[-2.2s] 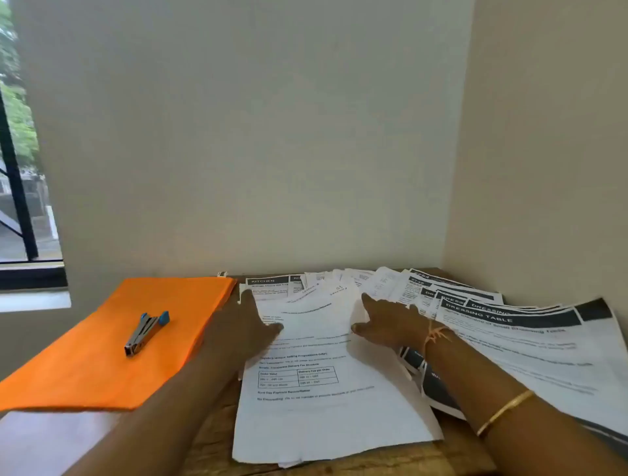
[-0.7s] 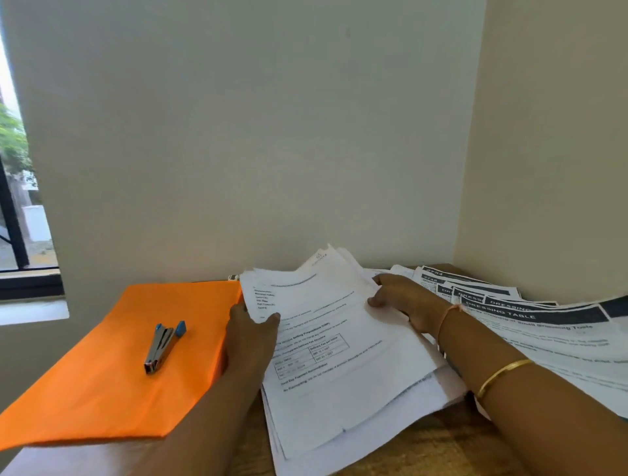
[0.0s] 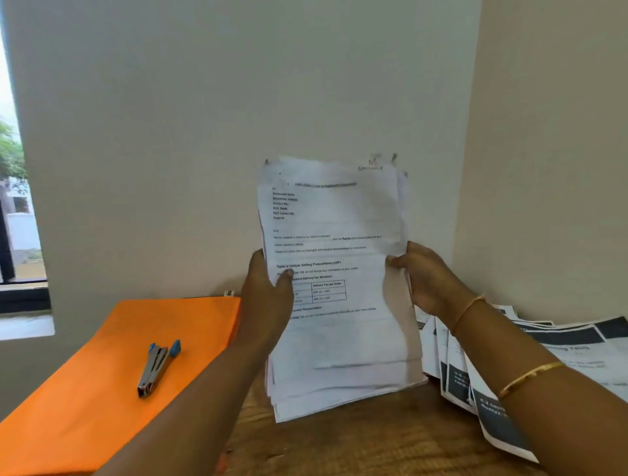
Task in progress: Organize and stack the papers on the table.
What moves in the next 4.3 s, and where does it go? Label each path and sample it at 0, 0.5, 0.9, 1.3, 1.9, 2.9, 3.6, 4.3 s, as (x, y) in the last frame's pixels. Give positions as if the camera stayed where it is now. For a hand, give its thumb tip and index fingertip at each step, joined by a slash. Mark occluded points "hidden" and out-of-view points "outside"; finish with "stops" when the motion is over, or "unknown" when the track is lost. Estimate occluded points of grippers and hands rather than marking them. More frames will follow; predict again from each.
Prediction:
stack of printed papers: (336, 280) (339, 275) (340, 272) (438, 307) (542, 387) (492, 323) (494, 358) (458, 345)
white form sheet with small table: (336, 267) (339, 271) (340, 272) (438, 307) (542, 387) (490, 314) (491, 351) (454, 334)
papers with black Dressing Table header: (549, 378) (549, 378) (549, 378) (549, 378) (549, 378) (521, 393) (512, 413) (478, 399)
left hand: (288, 265)/(285, 251) (305, 292)/(299, 282) (306, 285)/(301, 270) (409, 301)/(386, 283) (501, 386)/(456, 347) (457, 306)/(445, 298) (447, 343)/(402, 303) (410, 318)/(384, 316)
right hand: (388, 263)/(380, 251) (380, 277)/(376, 264) (383, 269)/(381, 261) (496, 298)/(488, 296) (604, 381)/(606, 370) (549, 322)/(553, 330) (550, 338)/(543, 340) (505, 325)/(504, 320)

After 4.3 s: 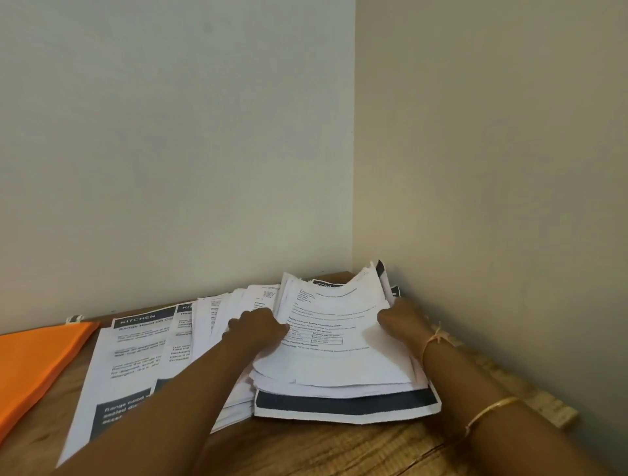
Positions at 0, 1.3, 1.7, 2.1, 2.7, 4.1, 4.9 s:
stack of printed papers: (339, 343) (337, 275) (335, 250) (344, 262) (344, 267) (251, 345) (192, 366)
white form sheet with small table: (336, 332) (333, 253) (335, 255) (349, 265) (346, 270) (256, 339) (192, 361)
papers with black Dressing Table header: (348, 402) (343, 378) hidden hidden hidden hidden hidden
left hand: (290, 322)/(268, 322) (295, 274)/(290, 253) (309, 259)/(296, 241) (311, 269)/(305, 251) (304, 291)/(288, 271) (205, 335)/(180, 321) (141, 358)/(119, 355)
right hand: (379, 317)/(384, 310) (388, 259)/(384, 249) (394, 228)/(394, 223) (392, 255)/(383, 250) (386, 276)/(381, 268) (300, 313)/(295, 314) (238, 337)/(261, 323)

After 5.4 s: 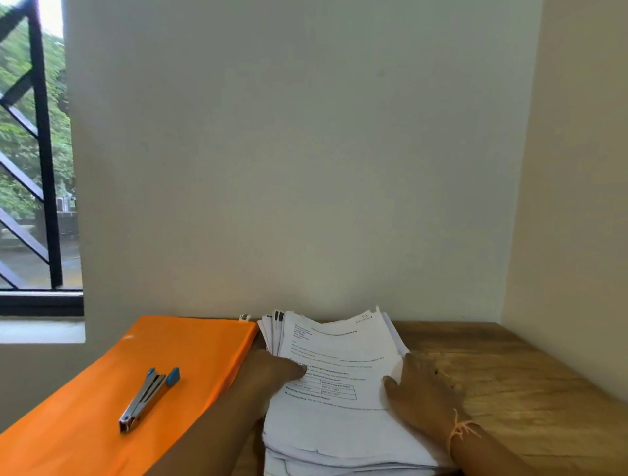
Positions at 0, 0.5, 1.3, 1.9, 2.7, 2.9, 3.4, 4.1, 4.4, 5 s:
stack of printed papers: (341, 391) (346, 362) (365, 293) (362, 293) (356, 298) (360, 295) (361, 293) (362, 299) (324, 295) (342, 302)
white form sheet with small table: (343, 386) (346, 357) (362, 298) (362, 298) (356, 302) (362, 297) (363, 295) (364, 301) (327, 295) (342, 302)
left hand: (307, 371)/(293, 359) (308, 343)/(293, 314) (329, 293)/(303, 273) (343, 309)/(329, 290) (328, 311)/(324, 305) (319, 303)/(314, 291) (323, 318)/(316, 303) (320, 318)/(318, 308) (301, 314)/(297, 308) (300, 310)/(293, 291)
right hand: (384, 370)/(403, 353) (394, 352)/(433, 332) (426, 290)/(428, 276) (458, 271)/(418, 276) (408, 306)/(415, 291) (414, 309)/(413, 295) (413, 306)/(412, 293) (411, 321)/(407, 313) (411, 320)/(411, 322) (410, 326)/(408, 301)

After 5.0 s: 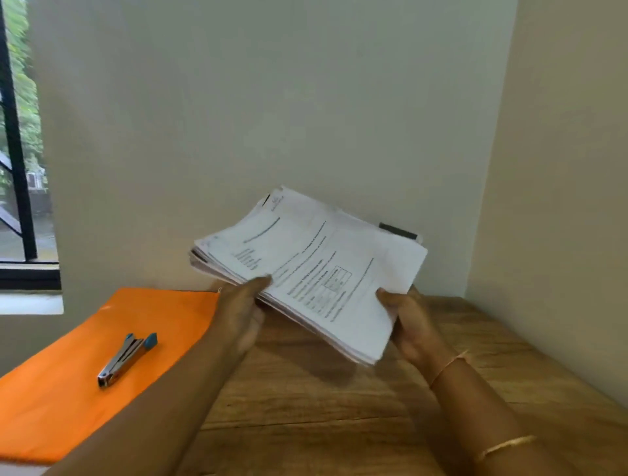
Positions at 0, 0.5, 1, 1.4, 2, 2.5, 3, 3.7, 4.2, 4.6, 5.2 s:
stack of printed papers: (312, 272) (333, 265) (335, 290) (332, 293) (295, 265) (331, 282) (320, 280) (323, 252) (327, 256) (324, 265) (302, 270)
white form sheet with small table: (312, 272) (335, 270) (340, 293) (336, 298) (300, 267) (334, 282) (324, 281) (327, 252) (329, 256) (326, 265) (302, 270)
left hand: (272, 279)/(266, 262) (264, 320)/(255, 291) (278, 305)/(270, 290) (284, 295)/(274, 297) (275, 293)/(274, 289) (253, 292)/(252, 275) (281, 288)/(265, 268) (281, 279)/(265, 257) (294, 280)/(284, 268) (294, 289)/(287, 282) (278, 291)/(275, 285)
right hand: (374, 294)/(373, 272) (410, 270)/(410, 253) (409, 289)/(408, 276) (399, 294)/(405, 285) (338, 290)/(323, 289) (366, 312)/(362, 282) (365, 301)/(365, 270) (374, 283)/(374, 264) (374, 274)/(372, 263) (365, 285)/(356, 281) (365, 293)/(397, 287)

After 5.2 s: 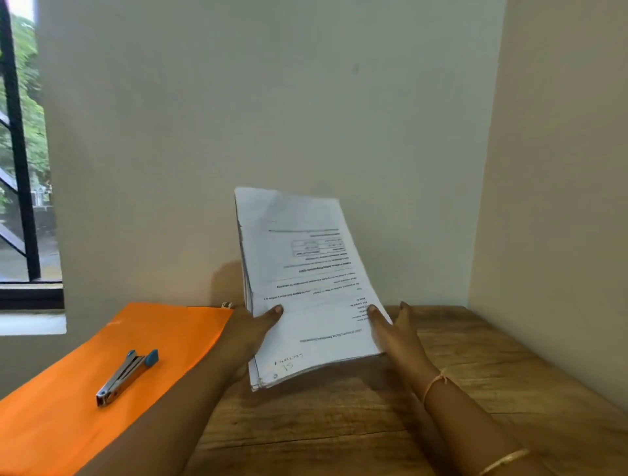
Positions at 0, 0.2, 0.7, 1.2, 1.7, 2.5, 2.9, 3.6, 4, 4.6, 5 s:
stack of printed papers: (304, 283) (294, 283) (302, 279) (333, 288) (330, 301) (304, 283) (328, 296) (323, 297) (327, 277) (330, 285) (326, 322)
white form sheet with small table: (304, 283) (294, 283) (302, 277) (333, 288) (330, 301) (304, 280) (328, 296) (323, 297) (329, 277) (331, 285) (326, 322)
left hand: (281, 305)/(278, 299) (276, 304)/(267, 300) (263, 293)/(259, 281) (272, 330)/(258, 296) (289, 334)/(274, 304) (273, 313)/(271, 305) (326, 339)/(320, 316) (280, 293)/(277, 279) (283, 298)/(281, 289) (289, 305)/(289, 294) (284, 324)/(288, 310)
right hand: (367, 304)/(399, 298) (372, 298)/(394, 302) (369, 313)/(361, 295) (414, 289)/(407, 277) (405, 309)/(399, 296) (390, 296)/(423, 307) (359, 327)/(359, 301) (374, 293)/(369, 274) (371, 298)/(371, 283) (378, 304)/(371, 290) (378, 323)/(370, 314)

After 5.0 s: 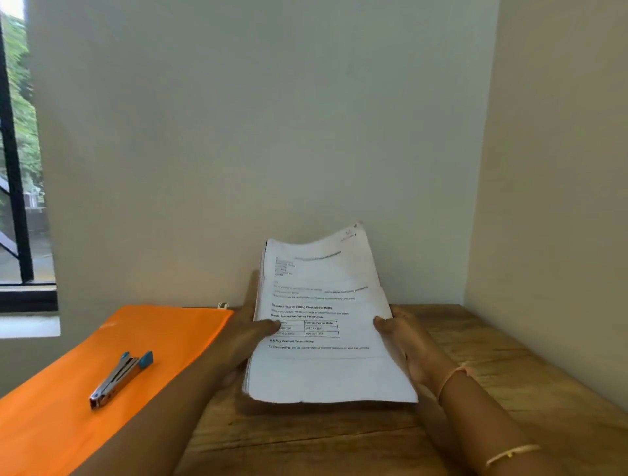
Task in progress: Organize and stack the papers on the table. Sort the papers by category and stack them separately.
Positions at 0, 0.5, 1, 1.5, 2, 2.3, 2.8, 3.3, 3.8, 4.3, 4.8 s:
stack of printed papers: (322, 322) (311, 371) (305, 368) (312, 347) (312, 352) (319, 354) (286, 365) (287, 375) (291, 370) (290, 369) (291, 354)
white form sheet with small table: (322, 322) (310, 369) (305, 362) (313, 339) (320, 331) (330, 328) (366, 344) (335, 355) (400, 365) (455, 354) (462, 355)
left hand: (280, 325)/(283, 311) (269, 357)/(263, 349) (262, 351)/(254, 340) (267, 331)/(266, 320) (274, 316)/(280, 310) (276, 315)/(280, 313) (258, 324)/(263, 322) (255, 328)/(262, 328) (252, 332)/(258, 334) (246, 333)/(254, 336) (245, 322)/(254, 322)
right hand: (375, 322)/(366, 314) (359, 353)/(357, 359) (360, 345)/(367, 347) (362, 327)/(372, 334) (373, 318)/(367, 322) (380, 321)/(373, 330) (414, 334)/(409, 341) (385, 325)/(384, 336) (399, 325)/(414, 317) (403, 360)/(428, 344) (345, 327)/(354, 332)

